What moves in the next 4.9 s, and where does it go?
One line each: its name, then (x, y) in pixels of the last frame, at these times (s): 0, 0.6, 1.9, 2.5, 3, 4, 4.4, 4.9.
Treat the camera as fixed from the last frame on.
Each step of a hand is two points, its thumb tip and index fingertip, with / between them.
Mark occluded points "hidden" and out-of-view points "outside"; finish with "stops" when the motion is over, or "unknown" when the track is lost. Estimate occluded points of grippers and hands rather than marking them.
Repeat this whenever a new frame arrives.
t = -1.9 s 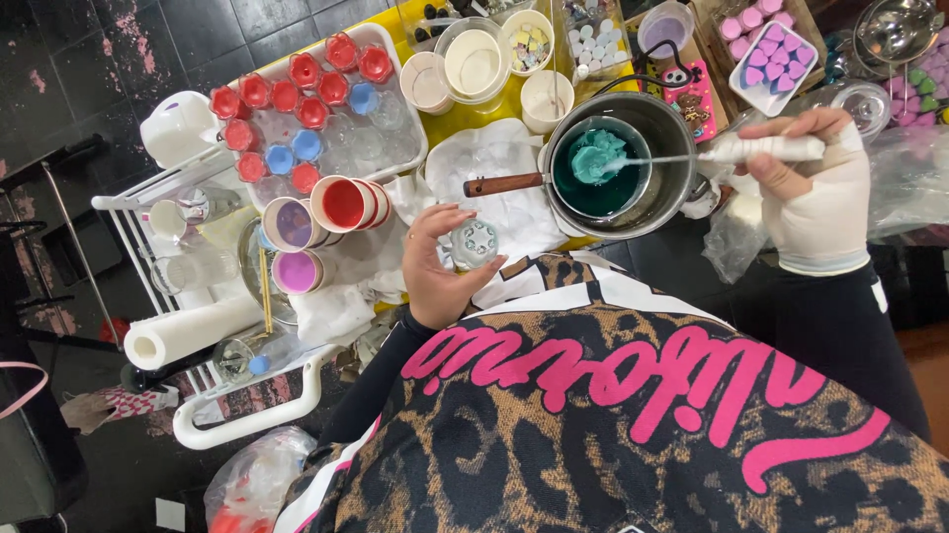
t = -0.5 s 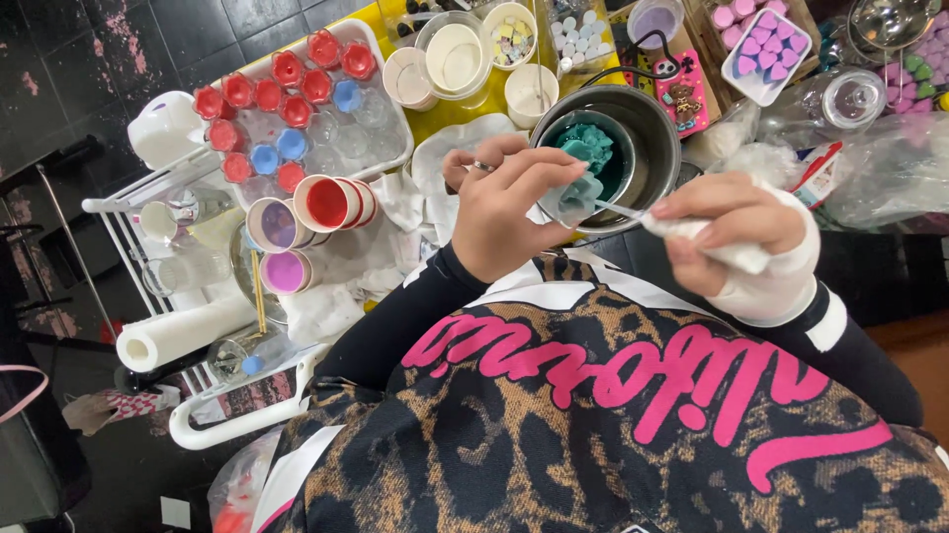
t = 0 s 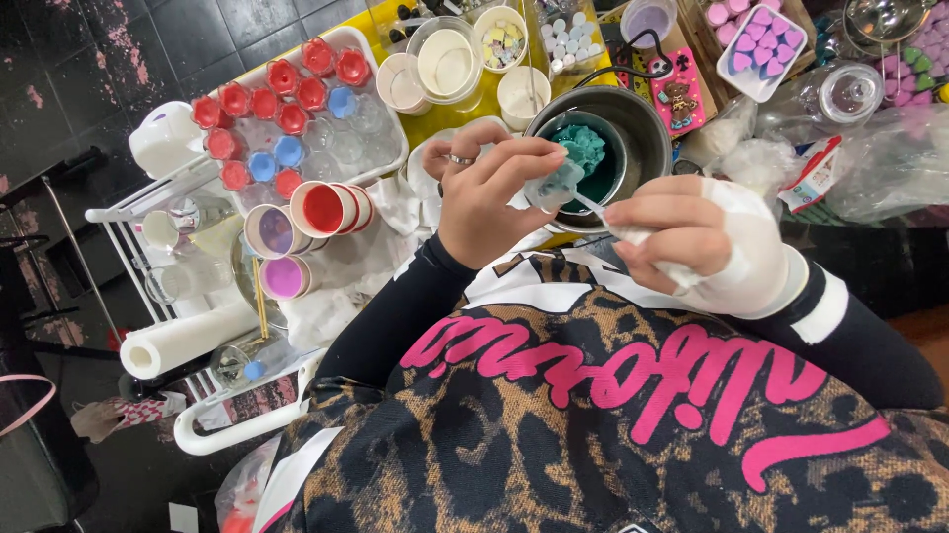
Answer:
metal spatula with white wrapped handle: (620, 228) (641, 200) (625, 206) (621, 219) (625, 220) (632, 209) (645, 204) (647, 198)
left hand: (551, 197)/(558, 160) (560, 134)/(558, 143) (546, 144)/(566, 142) (542, 147)/(557, 146) (544, 147)/(558, 145) (539, 149)/(561, 144) stops
right hand: (621, 237)/(652, 234) (642, 218)/(679, 222) (632, 225)/(664, 229) (621, 234)/(651, 242) (627, 235)/(654, 244) (635, 222)/(674, 221) (652, 221)/(694, 218) (659, 207)/(702, 203)

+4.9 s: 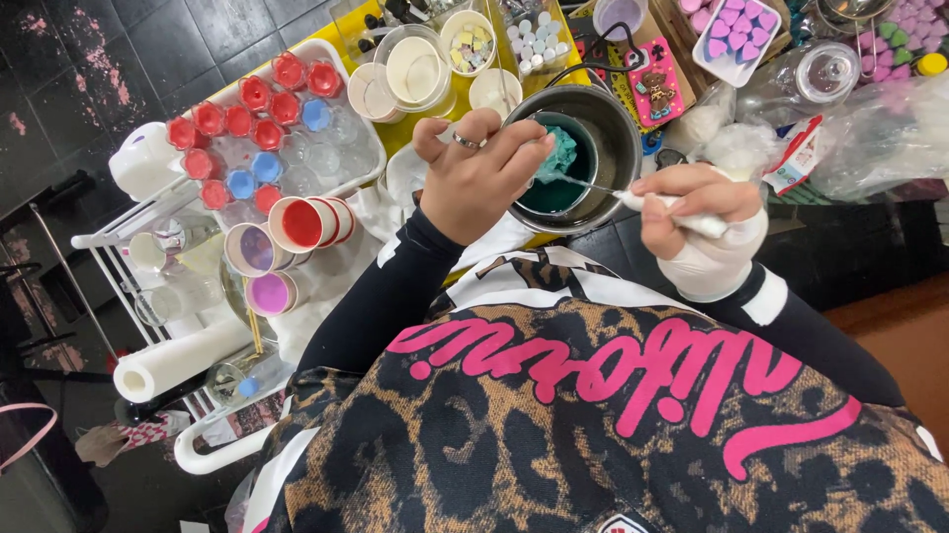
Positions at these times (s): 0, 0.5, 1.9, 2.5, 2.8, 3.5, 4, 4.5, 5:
metal spatula with white wrapped handle: (630, 198) (597, 219) (600, 216) (630, 201) (607, 205) (622, 209) (619, 204) (605, 200) (594, 208)
left hand: (527, 152)/(543, 143) (528, 160)/(544, 154) (519, 178)/(544, 151) (519, 190)/(542, 152) (520, 185)/(539, 149) (511, 188)/(537, 154) (509, 186)/(532, 157) (519, 188)/(526, 159) (517, 193)/(527, 163)
right hand: (643, 207)/(684, 202) (605, 247)/(627, 245) (605, 248)/(626, 247) (643, 211)/(687, 204) (611, 222)/(648, 215) (630, 221)/(664, 216) (625, 213)/(662, 208) (618, 202)/(660, 192) (607, 219)/(643, 213)

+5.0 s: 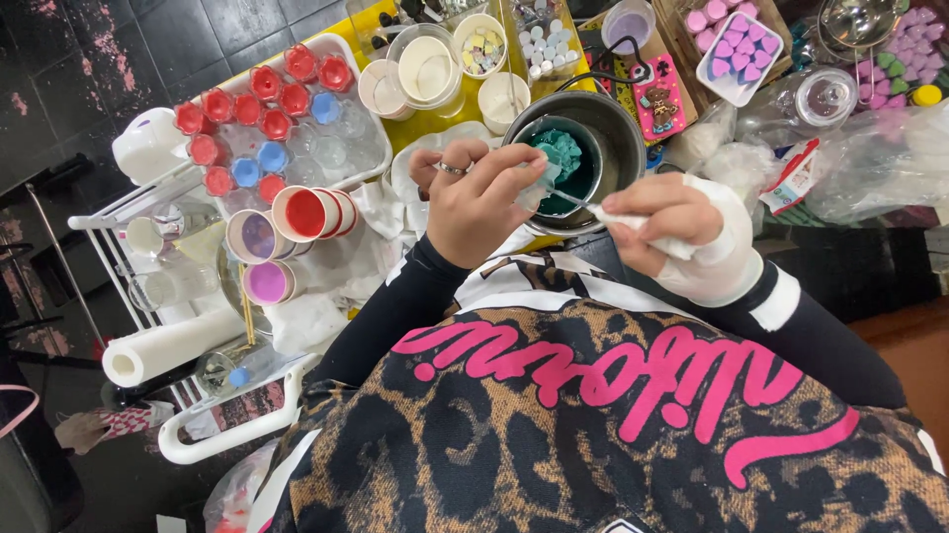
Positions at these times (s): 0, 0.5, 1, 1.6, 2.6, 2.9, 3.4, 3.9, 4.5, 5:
small clear plastic cup mold: (535, 185) (529, 189) (534, 186) (536, 166) (545, 174) (546, 178) (552, 169) stops
metal spatula with white wrapped handle: (603, 213) (598, 221) (596, 213) (633, 200) (627, 219) (641, 214) (630, 219) (634, 209) (635, 206) (632, 199)
left hand: (526, 195)/(539, 166) (525, 198)/(533, 174) (521, 192)/(542, 164) (532, 170)/(544, 147) (540, 168)/(553, 157) (543, 169)/(558, 160) (541, 165)/(562, 154) (534, 153)/(557, 144) stops
right hand: (615, 226)/(653, 220) (607, 234)/(642, 233) (605, 227)/(637, 230) (628, 215)/(666, 213) (638, 232)/(674, 238) (651, 226)/(687, 232) (638, 232)/(674, 237) (637, 224)/(673, 231) (643, 215)/(682, 219) (640, 210)/(680, 213)

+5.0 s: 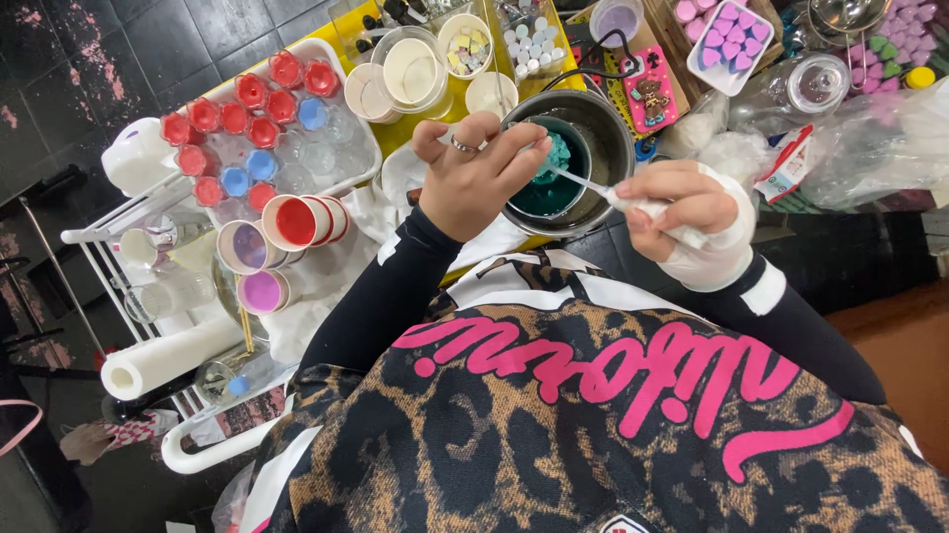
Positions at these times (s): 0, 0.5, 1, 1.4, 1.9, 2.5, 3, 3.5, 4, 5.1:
small clear plastic cup mold: (534, 166) (521, 171) stops
metal spatula with white wrapped handle: (618, 197) (629, 204) (593, 210) (600, 217) (616, 206) (611, 199) (624, 200) (618, 201) (621, 197) (607, 194)
left hand: (521, 156)/(538, 147) (514, 165)/(537, 142) (511, 206)/(540, 166) (506, 199)/(536, 166) (498, 193)/(527, 161) (499, 198)/(536, 166) (499, 196)/(535, 164) stops
right hand: (627, 208)/(666, 211) (641, 216)/(678, 217) (601, 220)/(634, 223) (605, 230)/(633, 231) (620, 218)/(653, 223) (620, 202)/(653, 203) (633, 207)/(664, 208) (629, 205)/(663, 205) (633, 200)/(671, 192) (620, 201)/(652, 201)

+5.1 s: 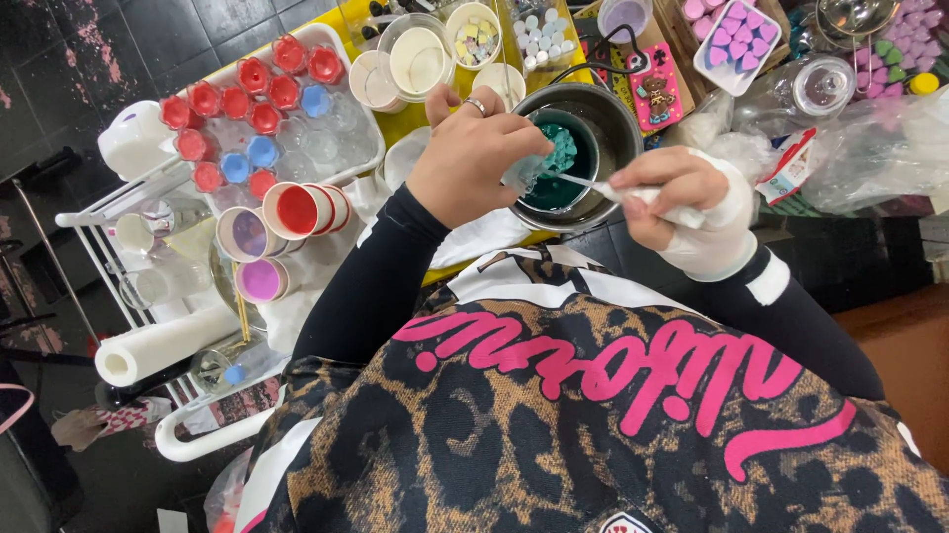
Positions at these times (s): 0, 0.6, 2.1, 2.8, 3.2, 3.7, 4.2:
metal spatula with white wrapped handle: (612, 191) (609, 196) (615, 215) (601, 213) (591, 215) (606, 212) (607, 206)
left hand: (506, 190)/(541, 154) (504, 190)/(538, 154) (521, 215)/(538, 172) (510, 202)/(531, 162) (510, 206)/(525, 163) (502, 204)/(522, 164) (499, 203)/(522, 163)
right hand: (625, 199)/(658, 199) (621, 201)/(656, 202) (630, 227)/(655, 235) (611, 225)/(646, 230) (602, 237)/(619, 242) (615, 232)/(644, 237) (615, 217)/(647, 223)

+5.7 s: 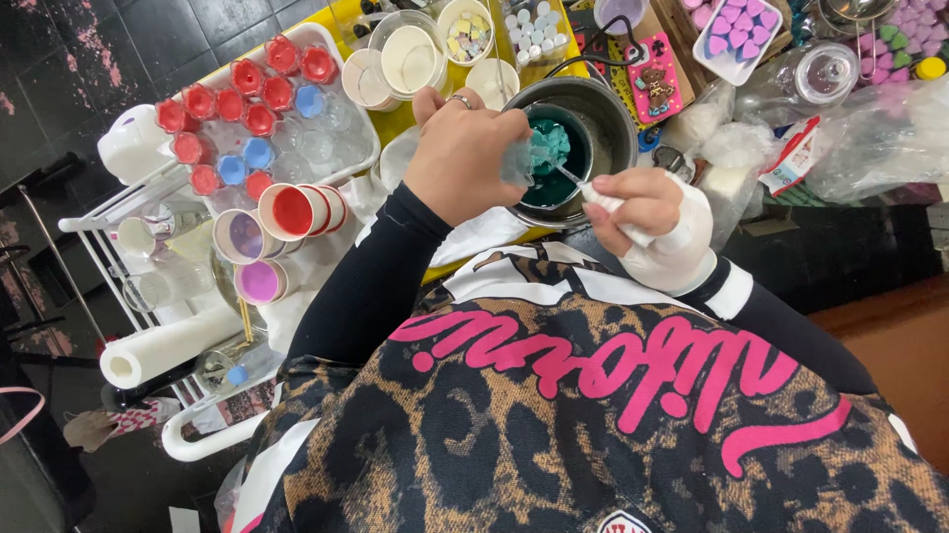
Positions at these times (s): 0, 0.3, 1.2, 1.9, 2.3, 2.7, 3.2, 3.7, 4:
small clear plastic cup mold: (516, 163) (513, 162) (519, 163) (517, 170) (514, 175) (505, 182) (510, 183) stops
metal spatula with white wrapped handle: (596, 195) (601, 190) (665, 161) (589, 207) (637, 194) (591, 204) (600, 202) stops
left hand: (517, 190)/(520, 144) (515, 188)/(517, 142) (522, 200)/(522, 144) (524, 194)/(518, 147) (521, 206)/(523, 153) (514, 217)/(512, 165) (511, 216)/(513, 168) (524, 225)/(541, 160) (518, 216)/(533, 164)
right hand: (592, 204)/(624, 207) (591, 202)/(620, 209) (705, 152)/(749, 151) (588, 219)/(615, 232) (657, 195)/(703, 191) (600, 218)/(628, 225) (608, 212)/(644, 223) (618, 211)/(657, 223) (616, 212)/(654, 222)

